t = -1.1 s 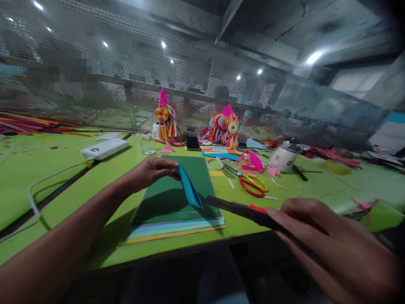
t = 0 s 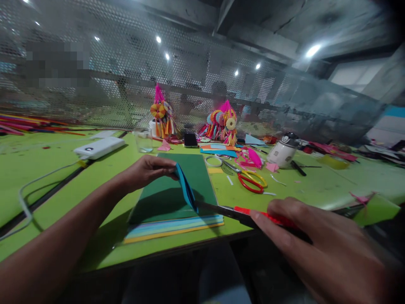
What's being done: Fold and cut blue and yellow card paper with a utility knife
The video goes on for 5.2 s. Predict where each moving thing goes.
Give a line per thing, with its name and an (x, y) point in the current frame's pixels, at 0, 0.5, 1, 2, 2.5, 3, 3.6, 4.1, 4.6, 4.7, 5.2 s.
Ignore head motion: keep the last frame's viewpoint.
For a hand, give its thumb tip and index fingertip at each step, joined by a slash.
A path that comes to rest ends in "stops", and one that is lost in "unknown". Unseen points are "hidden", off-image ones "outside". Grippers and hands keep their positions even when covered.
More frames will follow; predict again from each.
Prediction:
blue card paper: (186, 187) (188, 189) (190, 193) (184, 192) (192, 195) stops
red and black utility knife: (247, 216) (246, 216) (243, 217) (217, 195) (225, 198) (222, 196) (223, 197) (224, 198) (223, 199) (222, 199) (220, 202)
left hand: (176, 173)/(180, 173) (176, 173)/(181, 174) (176, 176)/(182, 176) (178, 177)/(181, 179) (185, 179)/(186, 182) (181, 179)/(187, 178) (188, 182)/(187, 187) (193, 189)/(188, 183) stops
right hand: (269, 239)/(256, 230) (273, 236)/(251, 225) (272, 237)/(249, 232) (224, 199)/(215, 194) (232, 203)/(223, 197) (227, 201)/(219, 194) (227, 202)/(218, 195) (231, 205)/(222, 198) (226, 205)/(218, 198) (227, 206)/(218, 199) (225, 209)/(217, 201)

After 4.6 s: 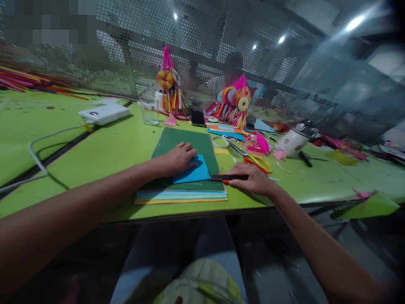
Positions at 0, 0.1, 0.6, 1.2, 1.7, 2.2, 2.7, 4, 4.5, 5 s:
blue card paper: (194, 171) (194, 171) (195, 170) (197, 171) (197, 170) (197, 171) (196, 170) (190, 172) (188, 172) (187, 165)
red and black utility knife: (227, 177) (226, 177) (223, 179) (217, 182) (210, 182) (208, 184) (205, 185) hidden hidden hidden
left hand: (197, 165)/(193, 160) (197, 165)/(193, 159) (197, 164)/(194, 159) (197, 165)/(194, 159) (197, 165)/(194, 160) (198, 166)/(194, 160) (197, 165)/(194, 159) (185, 163)/(189, 155) (183, 160)/(186, 154) (184, 154)/(184, 155)
right hand: (230, 182)/(222, 176) (230, 183)/(222, 177) (228, 186)/(221, 178) (221, 188)/(213, 180) (214, 186)/(208, 181) (212, 188)/(207, 184) (209, 190)/(204, 187) (196, 165)/(195, 158) (198, 164)/(200, 161) (195, 164)/(188, 148)

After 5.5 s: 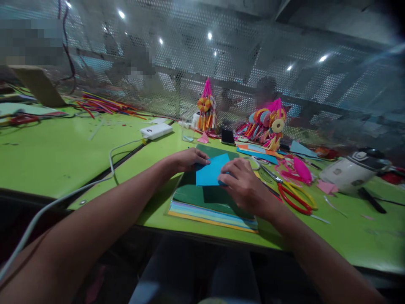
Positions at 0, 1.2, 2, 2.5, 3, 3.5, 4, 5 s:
blue card paper: (212, 171) (217, 178) (218, 180) (218, 180) (218, 179) (223, 177) (224, 174) (220, 179)
left hand: (215, 166)/(211, 165) (216, 173)/(221, 175) (217, 172)/(222, 176) (223, 176)/(220, 180) (223, 173)/(221, 177) (222, 171)/(221, 176) (223, 169)/(222, 173) (223, 172)/(217, 178)
right hand: (225, 183)/(218, 183) (225, 172)/(225, 174) (226, 173)/(227, 175) (226, 172)/(227, 175) (225, 170)/(227, 175) (229, 167)/(232, 170) (231, 166)/(231, 169) (225, 172)/(224, 166)

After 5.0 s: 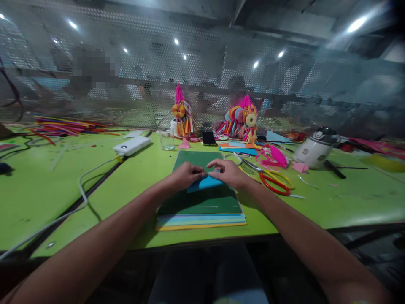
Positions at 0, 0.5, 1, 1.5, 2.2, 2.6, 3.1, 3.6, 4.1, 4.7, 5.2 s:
blue card paper: (205, 182) (202, 190) (196, 192) (198, 191) (201, 189) (200, 186) (201, 187) (201, 187) (199, 187) (203, 196) (205, 195)
left hand: (207, 175)/(203, 182) (203, 180)/(204, 185) (202, 182)/(205, 182) (202, 182)/(205, 182) (203, 179)/(203, 181) (194, 207)/(197, 206) (198, 207)/(195, 201) (187, 206)/(183, 211) (188, 204)/(182, 208) (189, 201)/(184, 203) (199, 201)/(202, 188)
right hand: (208, 175)/(207, 169) (204, 195)/(202, 191) (203, 200)/(203, 195) (204, 201)/(200, 195) (200, 210)/(202, 201) (202, 208)/(203, 201) (213, 207)/(212, 196) (218, 207)/(216, 196) (205, 187)/(209, 178) (211, 190)/(214, 190) (209, 193)/(212, 196)

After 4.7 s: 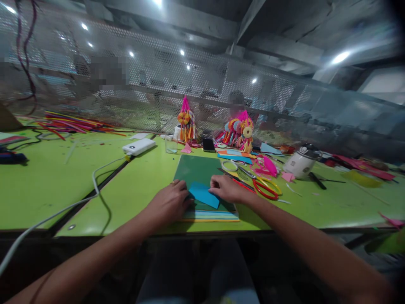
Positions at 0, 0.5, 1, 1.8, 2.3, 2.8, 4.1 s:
blue card paper: (204, 195) (206, 195) (204, 193) (207, 184) (203, 177) (199, 173) (201, 180)
red and black utility knife: (242, 183) (242, 183) (242, 183) hidden hidden (235, 176) (245, 179)
left hand: (192, 198)/(187, 201) (200, 200)/(203, 189) (200, 200)/(206, 187) (203, 181)/(205, 181) (203, 185)/(203, 194) (203, 182)/(206, 181) (204, 190)/(206, 187)
right hand: (211, 191)/(213, 191) (210, 192)/(212, 195) (210, 194)/(212, 200) (213, 181)/(208, 176) (212, 173)/(206, 163) (234, 183)/(235, 180) (260, 185)/(249, 180)

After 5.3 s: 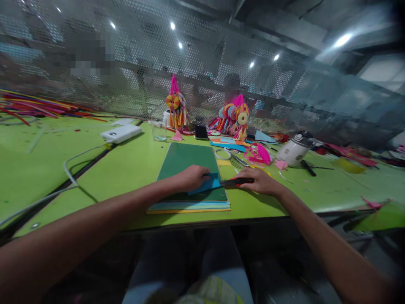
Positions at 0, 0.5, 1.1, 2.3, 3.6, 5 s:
red and black utility knife: (237, 181) (234, 181) (232, 182) (233, 188) (223, 191) (218, 190)
left hand: (208, 178)/(206, 182) (209, 179)/(212, 176) (206, 183)/(209, 184) (203, 181)/(209, 180) (203, 181)/(207, 182) (195, 183)/(196, 187)
right hand: (239, 186)/(233, 180) (235, 186)/(229, 180) (234, 186)/(227, 181) (235, 192)/(229, 187) (222, 195)/(218, 190) (217, 194)/(214, 192)

